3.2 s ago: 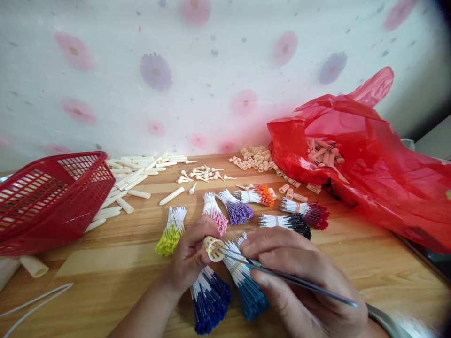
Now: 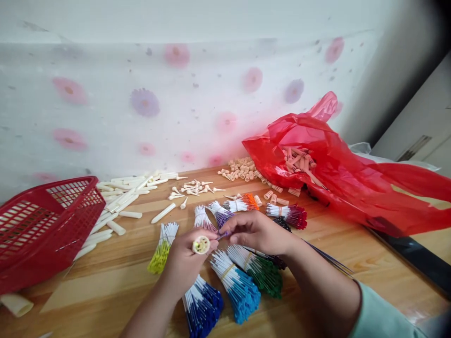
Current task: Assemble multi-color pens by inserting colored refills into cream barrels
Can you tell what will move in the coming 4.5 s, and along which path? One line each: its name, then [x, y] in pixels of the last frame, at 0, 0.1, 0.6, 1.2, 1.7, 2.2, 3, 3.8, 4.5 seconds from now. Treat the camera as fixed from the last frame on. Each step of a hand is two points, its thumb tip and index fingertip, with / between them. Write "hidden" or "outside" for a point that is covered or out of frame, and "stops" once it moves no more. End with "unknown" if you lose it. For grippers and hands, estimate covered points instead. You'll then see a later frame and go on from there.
cream pen barrel: [201, 245] [190, 240] [186, 242] [198, 253] [209, 258] [212, 255] [220, 245] [217, 236] [207, 222]
purple pen refill: [223, 235] [222, 234] [222, 239] [260, 247] [236, 266] [234, 255] [229, 244] [220, 235] hidden
left hand: [216, 240]/[219, 241] [216, 240]/[217, 245] [215, 244]/[216, 245] [222, 242]/[223, 242] [225, 241]/[229, 244] [223, 245]/[224, 243] [219, 250]/[217, 243] [214, 238]/[211, 236] [205, 227]/[205, 230]
right hand: [228, 240]/[222, 239] [230, 239]/[222, 236] [223, 243]/[221, 243] [268, 253]/[266, 249] [243, 281]/[239, 287] [241, 265]/[231, 260] [239, 242]/[235, 247] [233, 229]/[227, 237] [248, 208]/[249, 202]

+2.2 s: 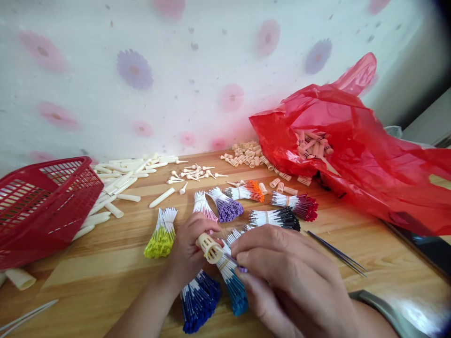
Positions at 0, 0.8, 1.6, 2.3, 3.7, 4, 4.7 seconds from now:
cream pen barrel: [209, 248] [218, 238] [215, 227] [205, 211] [252, 207] [254, 207] [194, 219]
purple pen refill: [233, 262] [228, 239] [218, 228] hidden hidden hidden hidden
bundle of orange refills: [247, 192] [247, 192] [247, 192] [247, 192] [250, 188] [253, 192] [237, 195]
left hand: [222, 238]/[222, 235] [216, 245]/[215, 235] [212, 230]/[209, 226] [202, 217]/[202, 219] [247, 210]/[253, 210] [251, 204]/[257, 207] [220, 222]/[223, 231]
right hand: [242, 274]/[228, 273] [239, 239]/[234, 246] [233, 223]/[226, 232] [251, 196]/[252, 190] [250, 186]/[253, 182] unknown

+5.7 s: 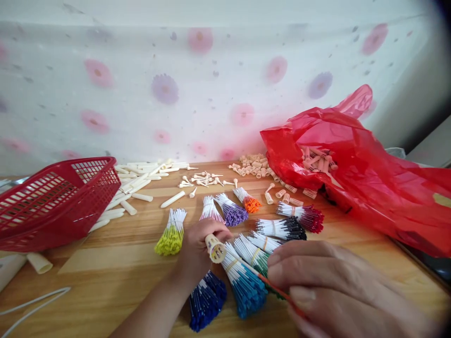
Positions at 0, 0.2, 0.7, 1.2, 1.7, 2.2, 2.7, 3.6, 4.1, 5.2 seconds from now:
cream pen barrel: [215, 248] [217, 251] [226, 235] [228, 230] [226, 226] [204, 218] [214, 221] [298, 231] [306, 205] [208, 232]
orange pen refill: [243, 250] [247, 267] [239, 236] [232, 230] [230, 225] hidden hidden hidden hidden hidden
red pen refill: hidden hidden hidden hidden hidden hidden hidden hidden [329, 204] [253, 226]
bundle of red refills: [302, 216] [302, 216] [302, 216] [302, 216] [302, 216] [302, 216] [301, 216] [304, 208] [318, 217] hidden
left hand: [229, 229]/[230, 237] [232, 232]/[231, 241] [233, 247]/[232, 223] [230, 234]/[225, 231] [225, 227]/[221, 228] [218, 220]/[212, 220] [217, 225]/[216, 223] [280, 227]/[300, 221] [303, 212]/[306, 212] [224, 228]/[227, 228]

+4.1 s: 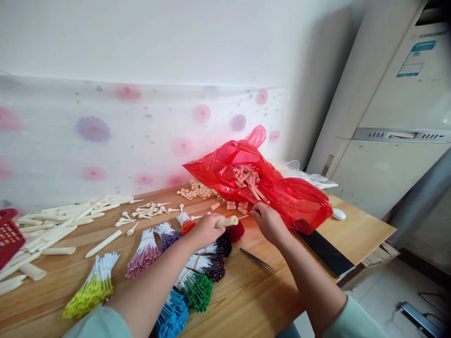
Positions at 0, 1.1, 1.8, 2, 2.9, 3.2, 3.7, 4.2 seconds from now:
cream pen barrel: [228, 222] [127, 275] [141, 288] [142, 288] [150, 266] [153, 269] [153, 265] [153, 263]
red pen refill: [243, 217] [144, 261] [120, 294] [126, 291] [145, 266] [147, 267] [155, 264] [153, 263]
bundle of red refills: [234, 230] hidden [225, 228] stops
left hand: [225, 228]/[229, 227] [145, 266]/[149, 265] [153, 272]/[154, 279] [154, 272]/[155, 279] [147, 270]/[158, 260] [147, 273]/[158, 265] [152, 270]/[154, 262] [152, 268]/[151, 262]
right hand: [252, 212]/[251, 216] [166, 251]/[160, 253] [134, 297]/[109, 305] [140, 297]/[118, 304] [159, 262]/[146, 267] [160, 264]/[153, 267] [165, 260]/[162, 266] [157, 257]/[158, 265]

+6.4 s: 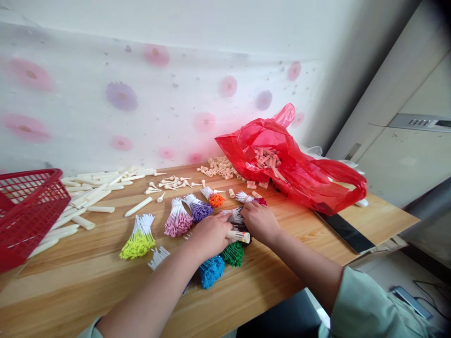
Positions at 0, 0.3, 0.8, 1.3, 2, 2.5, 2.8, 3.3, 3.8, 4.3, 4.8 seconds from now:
cream pen barrel: [238, 237] [238, 237] [237, 236] [217, 219] [177, 240] [180, 239] [184, 241] [187, 227] [191, 225] [191, 222] [187, 216]
left hand: [233, 238]/[234, 237] [232, 239]/[234, 238] [233, 241]/[235, 239] [218, 225]/[208, 232] [194, 228]/[196, 228] [195, 225]/[194, 233] [194, 226]/[194, 238] [188, 232]/[193, 222] [192, 229]/[190, 222] [191, 225]/[187, 221] [186, 221]/[184, 222]
right hand: [245, 216]/[244, 219] [248, 218]/[248, 218] [254, 215]/[252, 216] [229, 219]/[227, 225] [195, 221]/[192, 225] unknown

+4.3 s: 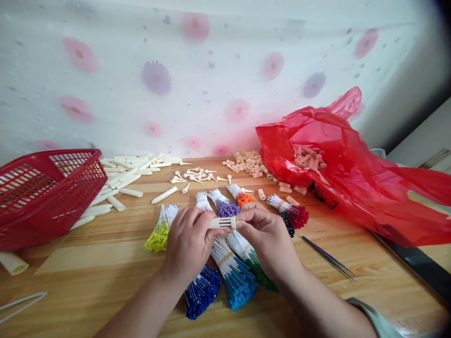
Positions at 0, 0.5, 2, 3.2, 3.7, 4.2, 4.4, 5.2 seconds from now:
cream pen barrel: [221, 223] [216, 214] [249, 243] [216, 241] [223, 240] [227, 227] [229, 228] [228, 221]
dark brown pen refill: hidden hidden [272, 246] [289, 268] [250, 249] [238, 228] [234, 228] [232, 222]
left hand: [222, 228]/[216, 220] [216, 221]/[211, 220] [254, 251]/[244, 257] [235, 230]/[232, 238] [236, 233]/[233, 237] [225, 232]/[230, 219] [228, 234]/[228, 221] [225, 223]/[222, 215]
right hand: [234, 221]/[234, 225] [285, 212]/[274, 206] [279, 248]/[277, 259] [315, 297]/[317, 297] [259, 264]/[250, 259] [253, 233]/[243, 231] [250, 229]/[246, 234] [245, 222]/[242, 227]

